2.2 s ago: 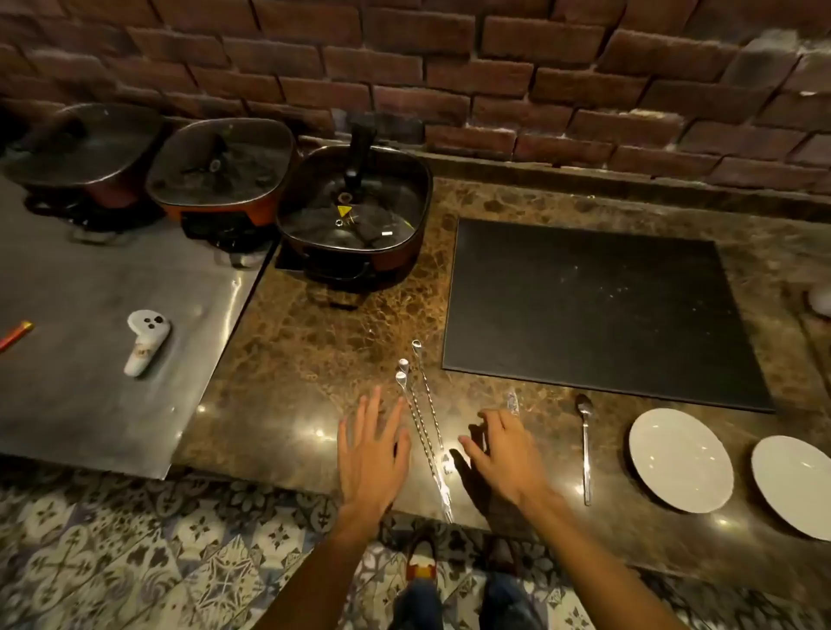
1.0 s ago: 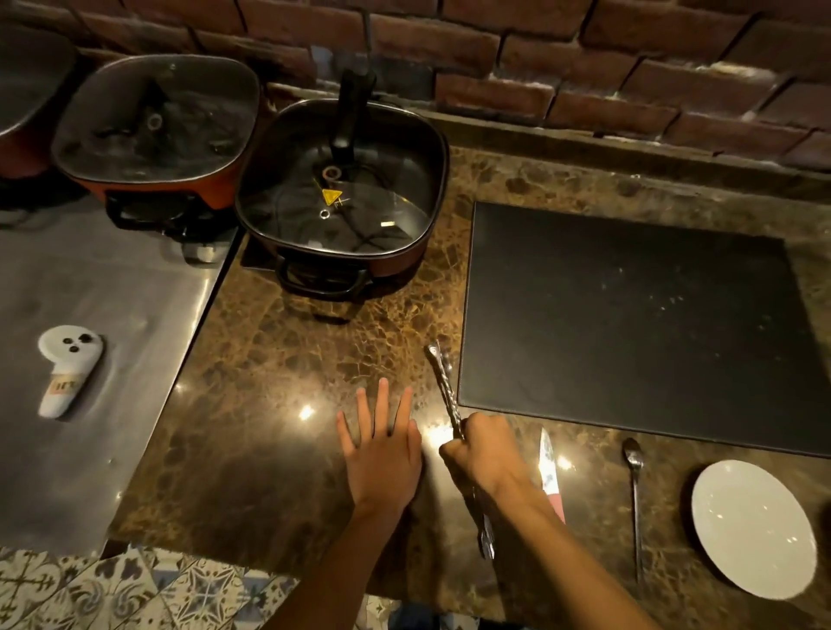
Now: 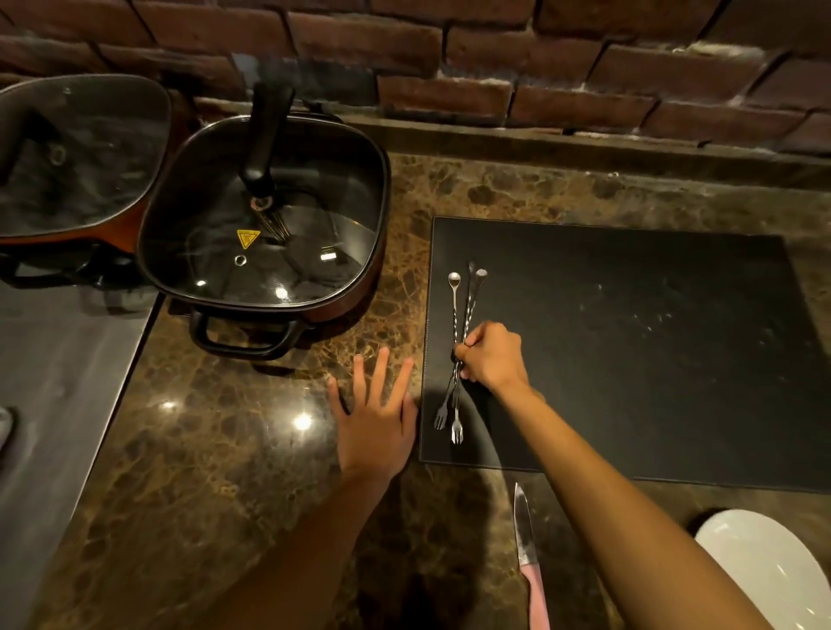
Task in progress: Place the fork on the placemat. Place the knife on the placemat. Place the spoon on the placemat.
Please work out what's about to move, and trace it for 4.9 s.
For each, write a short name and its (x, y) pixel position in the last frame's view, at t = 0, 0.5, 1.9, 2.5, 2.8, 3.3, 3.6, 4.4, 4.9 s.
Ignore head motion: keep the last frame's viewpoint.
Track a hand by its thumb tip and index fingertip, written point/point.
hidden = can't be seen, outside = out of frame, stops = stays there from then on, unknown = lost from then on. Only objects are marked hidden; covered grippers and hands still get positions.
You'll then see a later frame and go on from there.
pink-handled knife: (530, 564) (530, 564) (557, 384) (551, 361) stops
metal spoon: (626, 564) (626, 564) (626, 564) (626, 564) (626, 564) (630, 578) (634, 572) (657, 497) (648, 383)
right hand: (463, 350)/(469, 355) (471, 397)/(483, 408) (550, 400)/(567, 416) (558, 395)/(573, 417) (619, 532)/(632, 527) (622, 595)/(632, 617) (627, 591)/(636, 616) (650, 514)/(658, 521) (645, 392)/(652, 403)

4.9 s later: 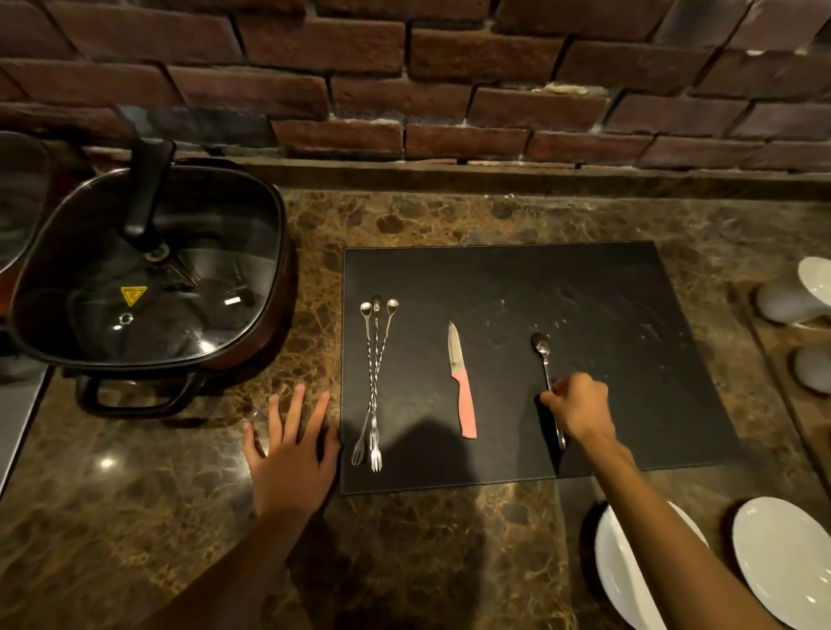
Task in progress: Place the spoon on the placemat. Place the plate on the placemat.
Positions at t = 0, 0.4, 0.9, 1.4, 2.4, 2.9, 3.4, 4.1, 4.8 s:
small white plate: (636, 572) (636, 572) (636, 572) (636, 572) (661, 521) (636, 370) (611, 299) stops
small white plate: (786, 562) (786, 562) (786, 562) (786, 562) (786, 562) (786, 562) (786, 562) (784, 563) (664, 437)
left hand: (328, 432)/(319, 396) (328, 433)/(319, 395) (325, 438)/(319, 401) (367, 547)/(337, 507) (579, 535)/(549, 504) (576, 535)/(556, 501) (574, 537)/(559, 502) (575, 541)/(557, 499) (578, 535)/(555, 498)
right hand: (544, 397)/(552, 406) (540, 386)/(545, 395) (570, 415)/(572, 414) (652, 500)/(655, 490) (694, 489)/(680, 483) (687, 378)/(681, 384) (647, 316)/(643, 327) (763, 524)/(739, 510) (713, 417)/(705, 425)

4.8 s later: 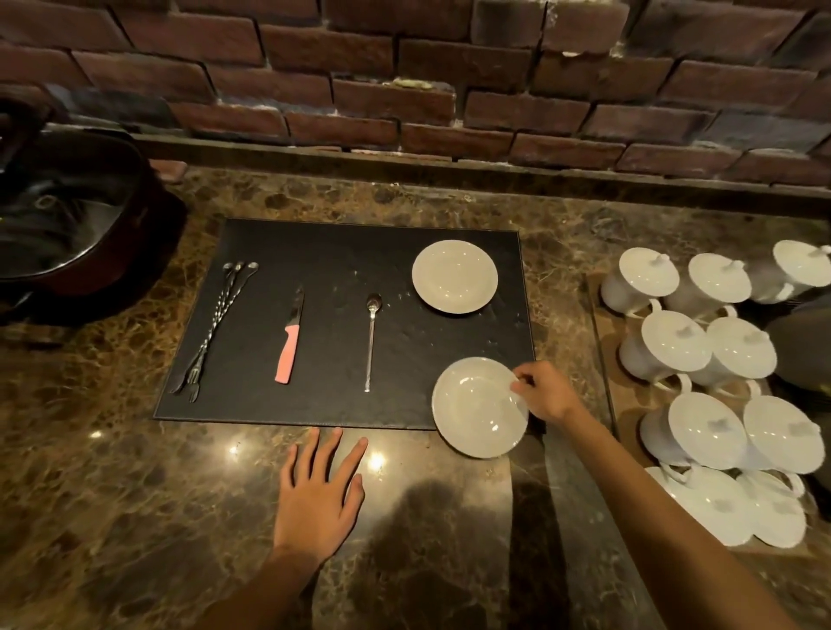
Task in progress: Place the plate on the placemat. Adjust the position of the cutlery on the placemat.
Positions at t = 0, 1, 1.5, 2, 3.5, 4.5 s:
small white plate: (480, 407) (462, 367) stops
left hand: (354, 476)/(356, 447) (330, 484)/(344, 460) (118, 421)/(140, 396) (148, 361)/(161, 335) stops
right hand: (515, 387)/(509, 395) (426, 388)/(423, 393) (249, 387)/(237, 391) (205, 323)/(217, 329) (229, 323)/(237, 326) (208, 330)/(214, 322)

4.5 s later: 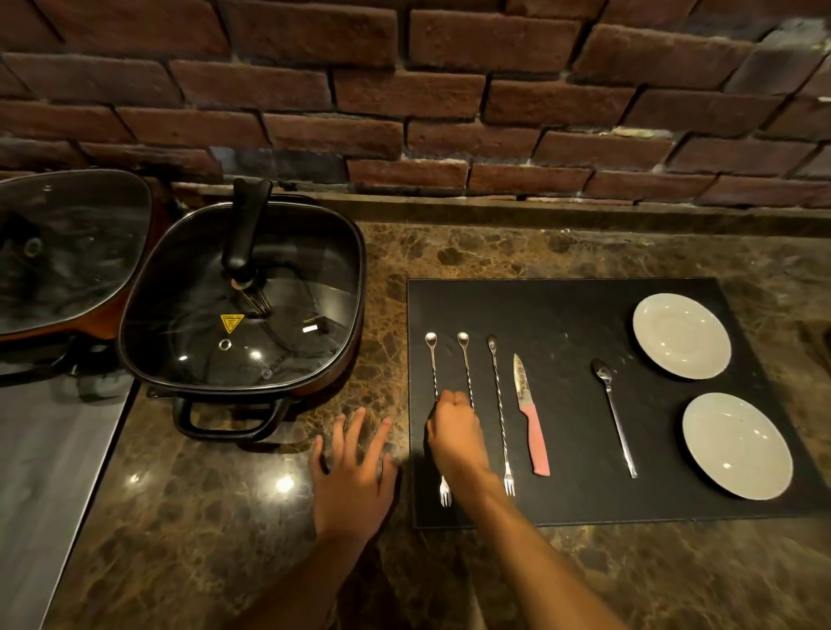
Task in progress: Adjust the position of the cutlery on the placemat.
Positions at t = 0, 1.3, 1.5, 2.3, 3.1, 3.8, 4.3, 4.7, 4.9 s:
right hand: (447, 418)/(441, 406) (469, 410)/(469, 408) (496, 411)/(492, 406) (493, 408)/(503, 411) (510, 408)/(511, 410) (510, 418)/(502, 404) (508, 421)/(506, 410) (488, 411)/(502, 413) (494, 400)/(496, 406)

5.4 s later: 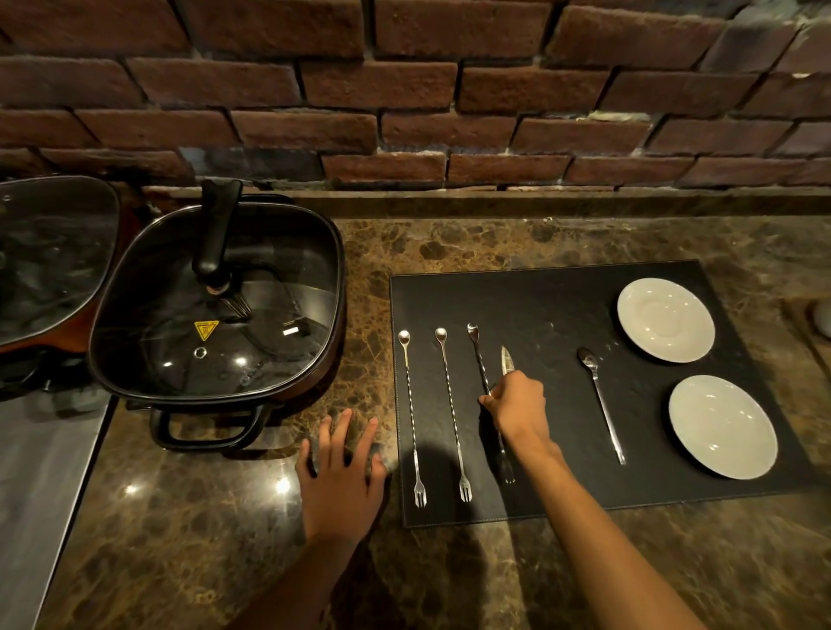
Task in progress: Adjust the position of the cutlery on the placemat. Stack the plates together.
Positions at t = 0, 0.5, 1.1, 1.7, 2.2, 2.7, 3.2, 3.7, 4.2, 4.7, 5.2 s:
pink-handled knife: (509, 366) (509, 366) (509, 366) (534, 395) (542, 392) stops
left hand: (371, 460)/(369, 425) (371, 459)/(369, 425) (372, 459)/(369, 425) (372, 462)/(368, 426) (373, 462)/(368, 427) (373, 461)/(368, 429) (372, 462)/(368, 427) (372, 460)/(368, 428) (374, 459)/(372, 425) (374, 449)/(375, 426) (613, 472)/(599, 453)
right hand: (484, 397)/(495, 401) (498, 409)/(496, 395) (497, 403)/(499, 396) (537, 420)/(543, 422) (544, 415)/(553, 419) (596, 398)/(613, 404) (606, 405)/(619, 403) (604, 397)/(606, 401) (604, 396)/(610, 402) (601, 425)/(609, 430) (753, 463)/(754, 451)

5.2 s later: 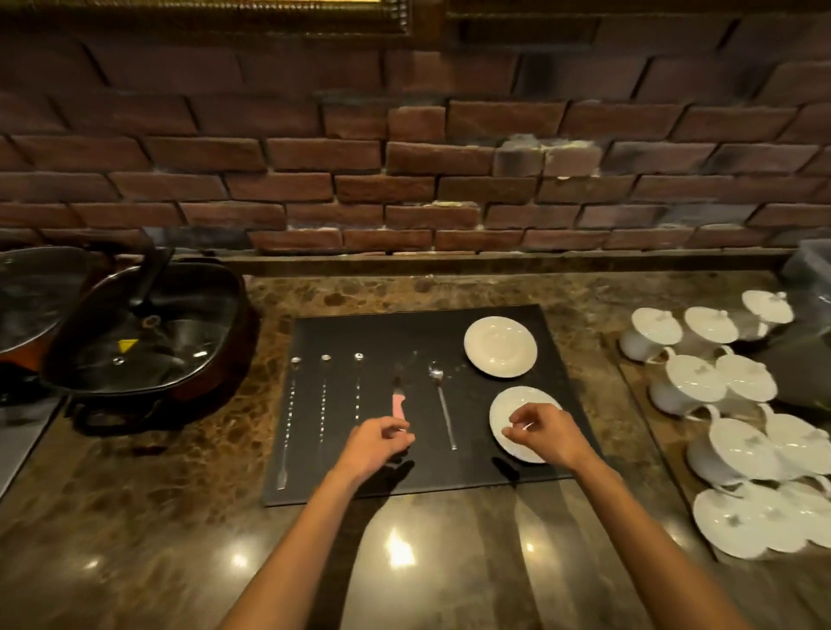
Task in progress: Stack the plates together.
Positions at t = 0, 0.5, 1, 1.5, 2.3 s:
small white plate: (500, 347) (500, 347) (500, 347) (503, 356) (508, 372)
small white plate: (525, 421) (532, 424) (523, 405) (501, 349) (506, 367)
left hand: (410, 446)/(408, 435) (511, 440)/(484, 422) (492, 406)/(488, 393) (472, 349)/(466, 336) (480, 366)/(476, 360)
right hand: (503, 433)/(512, 427) (565, 434)/(578, 425) (557, 400)/(557, 401) (534, 346)/(534, 348) (537, 364)/(536, 364)

